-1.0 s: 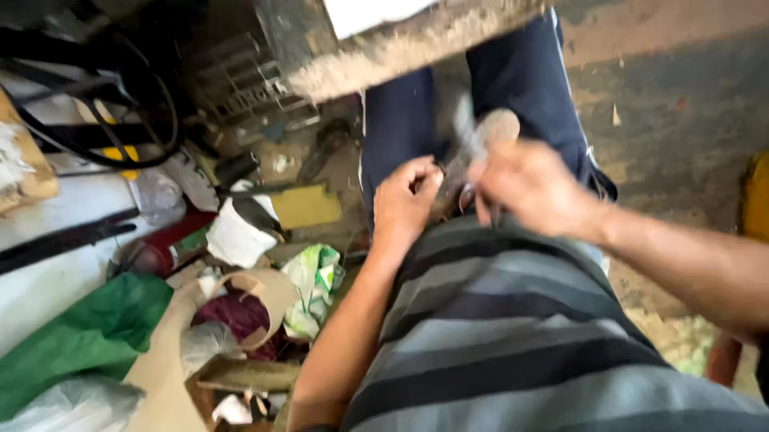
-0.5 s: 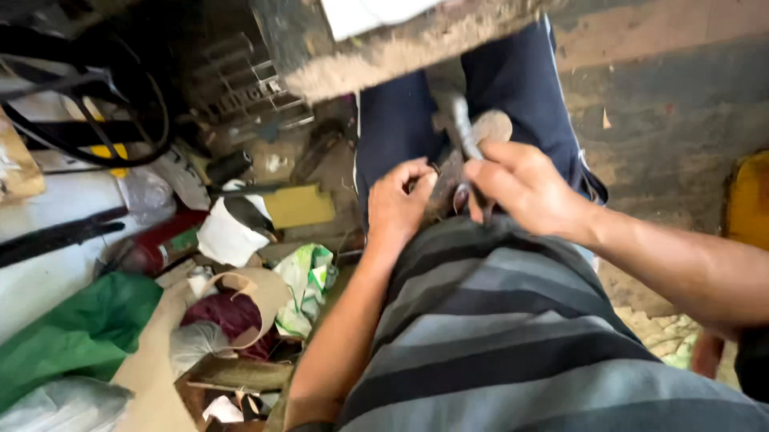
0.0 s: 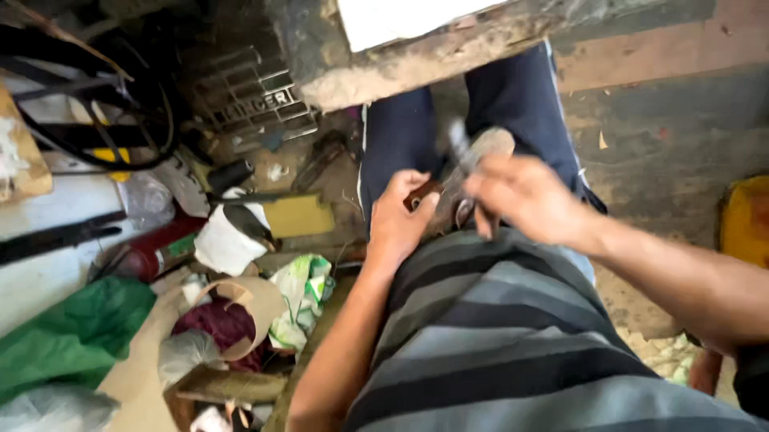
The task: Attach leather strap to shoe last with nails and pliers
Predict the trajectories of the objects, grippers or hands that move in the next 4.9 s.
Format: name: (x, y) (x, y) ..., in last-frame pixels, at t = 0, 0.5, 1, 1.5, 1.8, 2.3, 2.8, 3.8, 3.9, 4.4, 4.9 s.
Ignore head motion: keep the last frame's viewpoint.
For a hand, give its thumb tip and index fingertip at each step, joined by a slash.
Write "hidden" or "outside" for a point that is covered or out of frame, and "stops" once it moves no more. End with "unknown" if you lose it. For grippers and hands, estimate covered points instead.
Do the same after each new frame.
metal lasting pliers: (467, 164) (454, 187) (466, 157) outside outside outside hidden hidden hidden hidden hidden
shoe last with brown leather strap: (454, 182) (460, 169) (454, 182) (468, 181) (447, 184) (501, 149) (500, 154) (488, 156) (488, 156) (494, 150) (456, 163)
left hand: (436, 195)/(428, 176) (433, 193)/(422, 170) (438, 203)/(420, 175) (445, 221)/(435, 174) (426, 215)/(415, 167) (442, 203)/(452, 148) (471, 209)/(463, 169) (456, 163)/(457, 149) (462, 168)/(460, 150) (461, 166)/(454, 141) (439, 140)/(441, 149)
right hand: (467, 190)/(483, 213) (455, 200)/(470, 218) (457, 186)/(471, 208) (498, 24)/(558, 39) outside (554, 151)/(526, 109) (549, 162)/(528, 112) (524, 110)/(519, 107) (524, 111)/(518, 107) (524, 105)/(520, 106) (469, 187)/(463, 119)

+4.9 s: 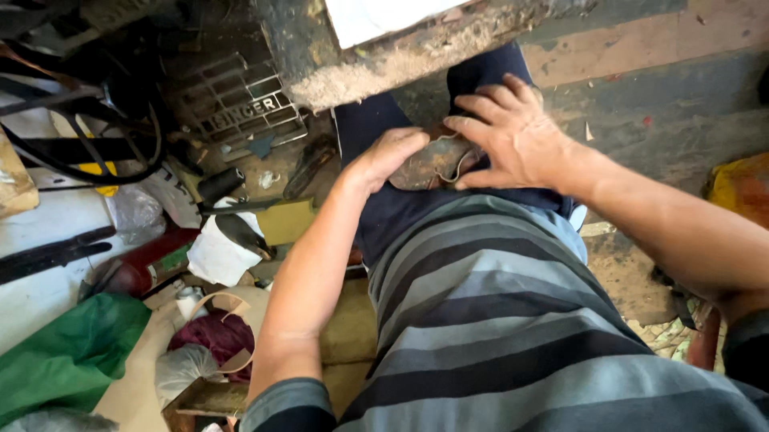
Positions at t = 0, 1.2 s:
shoe last with brown leather strap: (447, 158) (431, 157)
right hand: (461, 182)/(452, 114) (440, 176)/(421, 131)

